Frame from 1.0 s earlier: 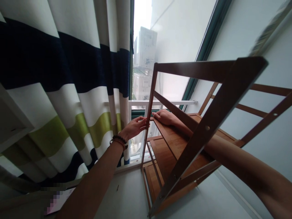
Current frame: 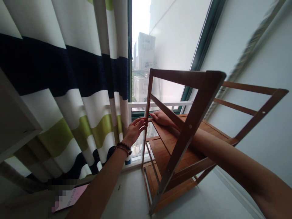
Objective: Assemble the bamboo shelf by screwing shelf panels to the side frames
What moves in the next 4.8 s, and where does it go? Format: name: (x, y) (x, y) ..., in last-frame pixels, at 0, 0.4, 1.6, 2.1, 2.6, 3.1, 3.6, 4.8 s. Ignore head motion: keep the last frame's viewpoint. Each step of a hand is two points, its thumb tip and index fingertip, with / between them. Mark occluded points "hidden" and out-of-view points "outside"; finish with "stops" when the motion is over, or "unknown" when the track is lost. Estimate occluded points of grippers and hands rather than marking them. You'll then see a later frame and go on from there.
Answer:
left hand: (144, 120)/(145, 119) (145, 120)/(144, 119) (147, 121)/(146, 118) (148, 121)/(147, 118) (142, 125)/(142, 122) (147, 193)/(147, 197) outside/(152, 218) outside

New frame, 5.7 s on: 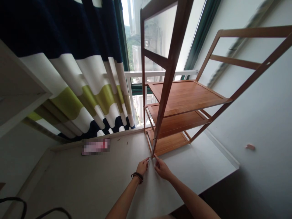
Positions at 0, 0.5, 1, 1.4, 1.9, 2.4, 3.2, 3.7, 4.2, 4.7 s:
small metal hex key: (151, 163) (151, 160) (144, 159) (135, 157) (127, 140) (138, 107) (134, 82) (138, 80) stops
right hand: (157, 168)/(154, 155) (156, 169)/(153, 155) (157, 168)/(157, 153) (160, 154)/(159, 152) (170, 142)/(167, 142) (168, 101)/(165, 104) unknown

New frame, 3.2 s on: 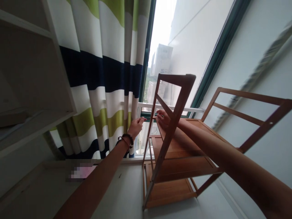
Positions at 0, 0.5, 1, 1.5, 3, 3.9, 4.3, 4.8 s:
left hand: (145, 118)/(146, 121) (150, 118)/(149, 118) stops

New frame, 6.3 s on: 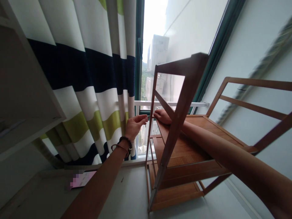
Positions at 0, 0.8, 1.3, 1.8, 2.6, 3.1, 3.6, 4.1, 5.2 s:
small metal hex key: (146, 122) (142, 116) (145, 116) (147, 116) (147, 116) (146, 119) stops
right hand: (153, 114)/(153, 118) (154, 115)/(152, 118) (154, 116)/(152, 118) (153, 116)/(153, 119) (154, 118)/(152, 120) (153, 117)/(154, 121) stops

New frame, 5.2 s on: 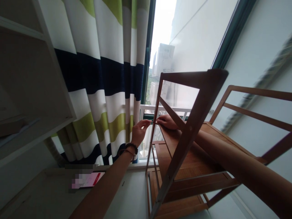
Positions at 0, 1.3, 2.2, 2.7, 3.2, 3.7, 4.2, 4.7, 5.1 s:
right hand: (159, 123)/(159, 127) (172, 128)/(158, 124) (158, 124)/(156, 125) (156, 122)/(155, 125) stops

